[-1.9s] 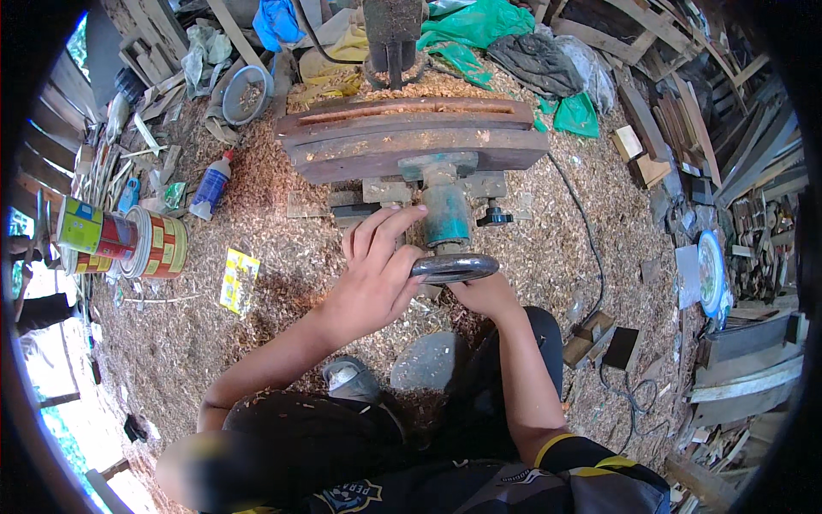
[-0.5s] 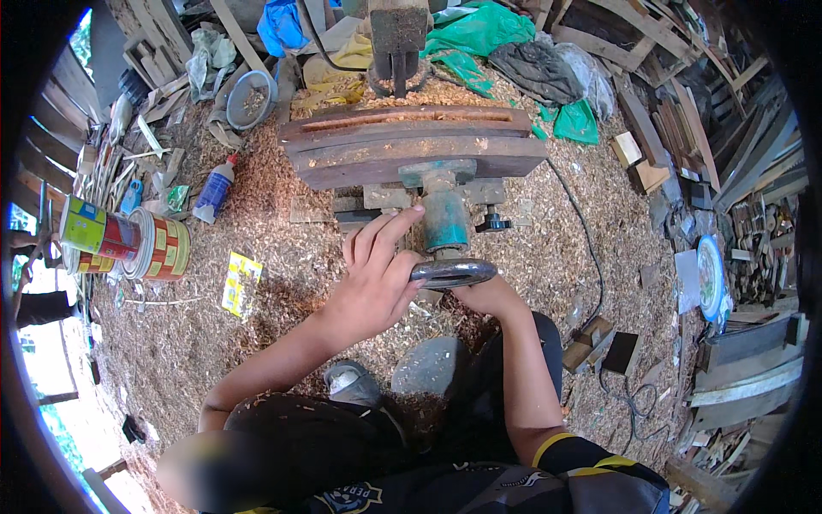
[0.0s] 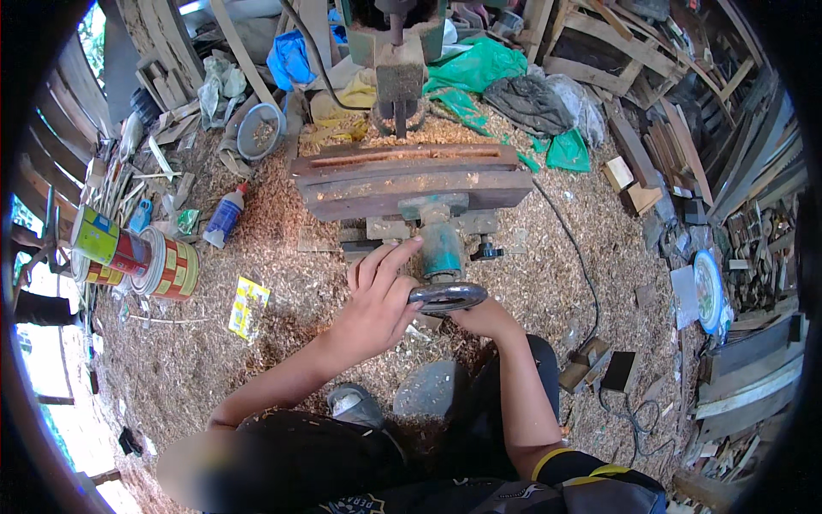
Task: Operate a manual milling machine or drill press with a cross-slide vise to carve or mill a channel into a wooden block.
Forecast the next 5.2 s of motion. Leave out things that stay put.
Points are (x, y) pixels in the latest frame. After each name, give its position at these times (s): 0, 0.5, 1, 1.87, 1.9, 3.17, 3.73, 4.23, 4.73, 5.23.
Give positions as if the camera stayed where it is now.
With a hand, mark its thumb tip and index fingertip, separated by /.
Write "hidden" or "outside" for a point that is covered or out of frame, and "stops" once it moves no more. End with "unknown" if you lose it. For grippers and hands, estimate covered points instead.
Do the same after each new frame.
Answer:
left hand: (412, 303)/(411, 288) (410, 307)/(408, 287) (453, 312)/(461, 273) (468, 282)/(458, 280) (467, 284)/(457, 283) (473, 284)/(463, 280) (482, 287)/(471, 277) (489, 293)/(478, 282) (491, 298)/(477, 289) (436, 305)/(460, 281)
right hand: (445, 307)/(446, 299) (492, 260)/(490, 259) outside unknown

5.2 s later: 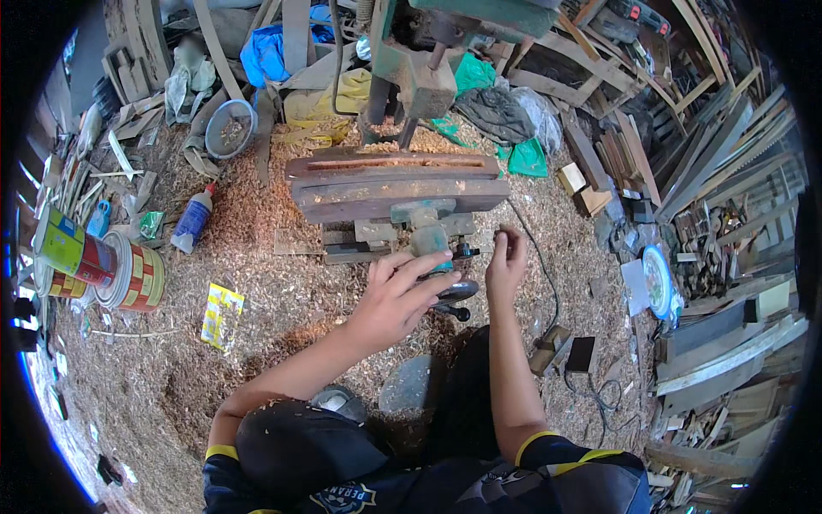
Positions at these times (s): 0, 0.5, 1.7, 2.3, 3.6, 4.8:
right hand: (500, 232)/(499, 225) (468, 248)/(457, 250) (478, 244)/(464, 251) (478, 246)/(459, 254) (468, 245)/(464, 256) (457, 253)/(458, 253)

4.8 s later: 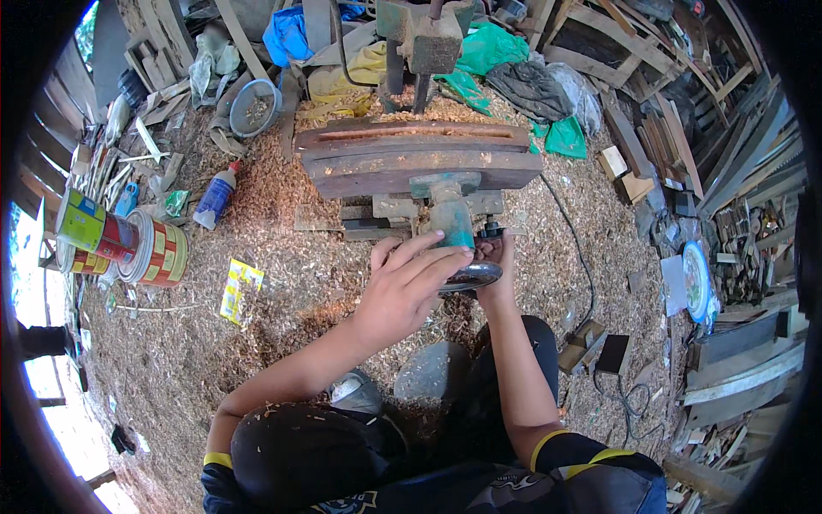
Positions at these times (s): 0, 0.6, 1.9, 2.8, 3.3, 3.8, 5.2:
right hand: (489, 233)/(490, 234) (481, 231)/(490, 228) (491, 225)/(483, 233) (501, 221)/(484, 231) (498, 222)/(482, 229) (503, 221)/(484, 230) (479, 227)/(496, 229)

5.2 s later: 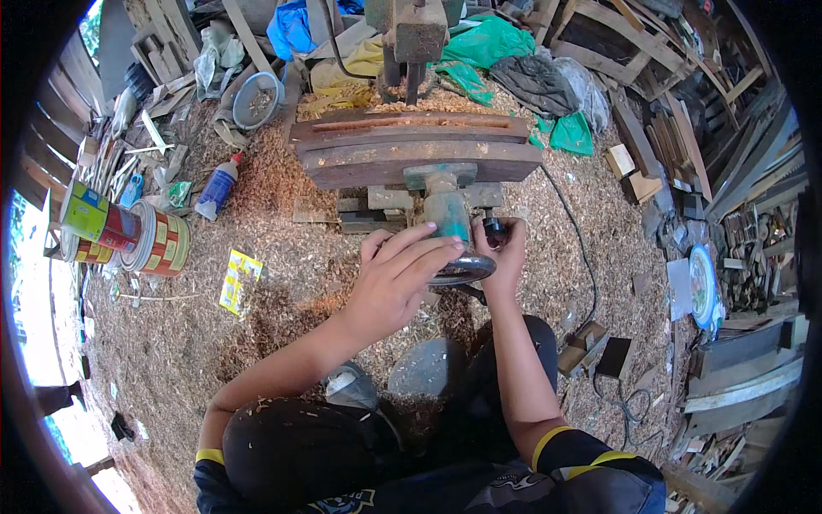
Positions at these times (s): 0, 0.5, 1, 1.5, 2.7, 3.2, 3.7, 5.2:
right hand: (477, 222)/(495, 225) (487, 223)/(488, 234) (480, 224)/(499, 224) (486, 223)/(491, 228) (479, 224)/(480, 233) (498, 218)/(478, 234) (506, 218)/(482, 224) (482, 223)/(488, 224)

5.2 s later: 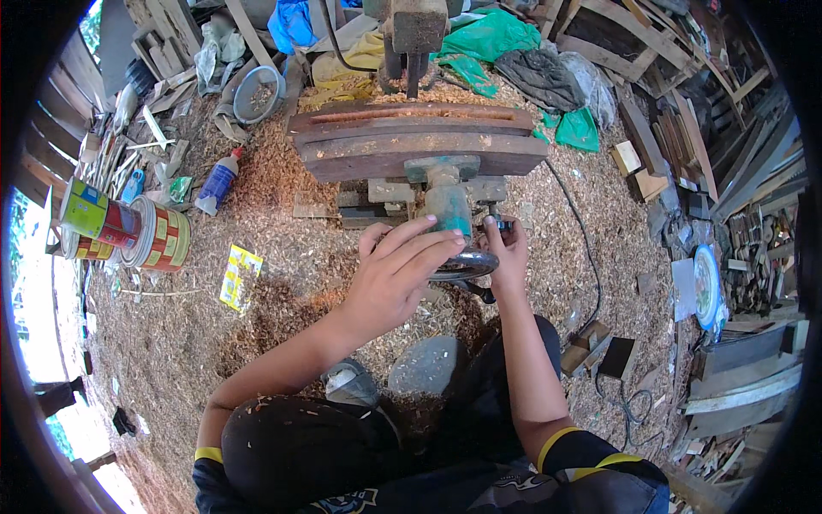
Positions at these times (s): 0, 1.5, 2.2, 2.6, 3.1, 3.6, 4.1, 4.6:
right hand: (484, 218)/(490, 219) (522, 220)/(491, 223) (500, 221)/(482, 229) (510, 218)/(484, 225) stops

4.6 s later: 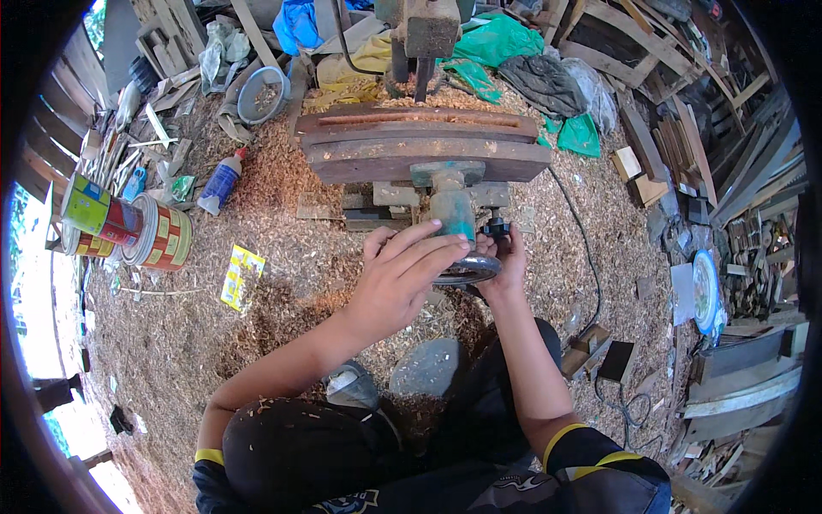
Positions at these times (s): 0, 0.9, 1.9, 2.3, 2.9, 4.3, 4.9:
left hand: (429, 274)/(462, 247) (423, 275)/(460, 246) (516, 291)/(505, 278) unknown
right hand: (514, 222)/(494, 227) (520, 224)/(504, 224) (577, 45)/(569, 45) unknown

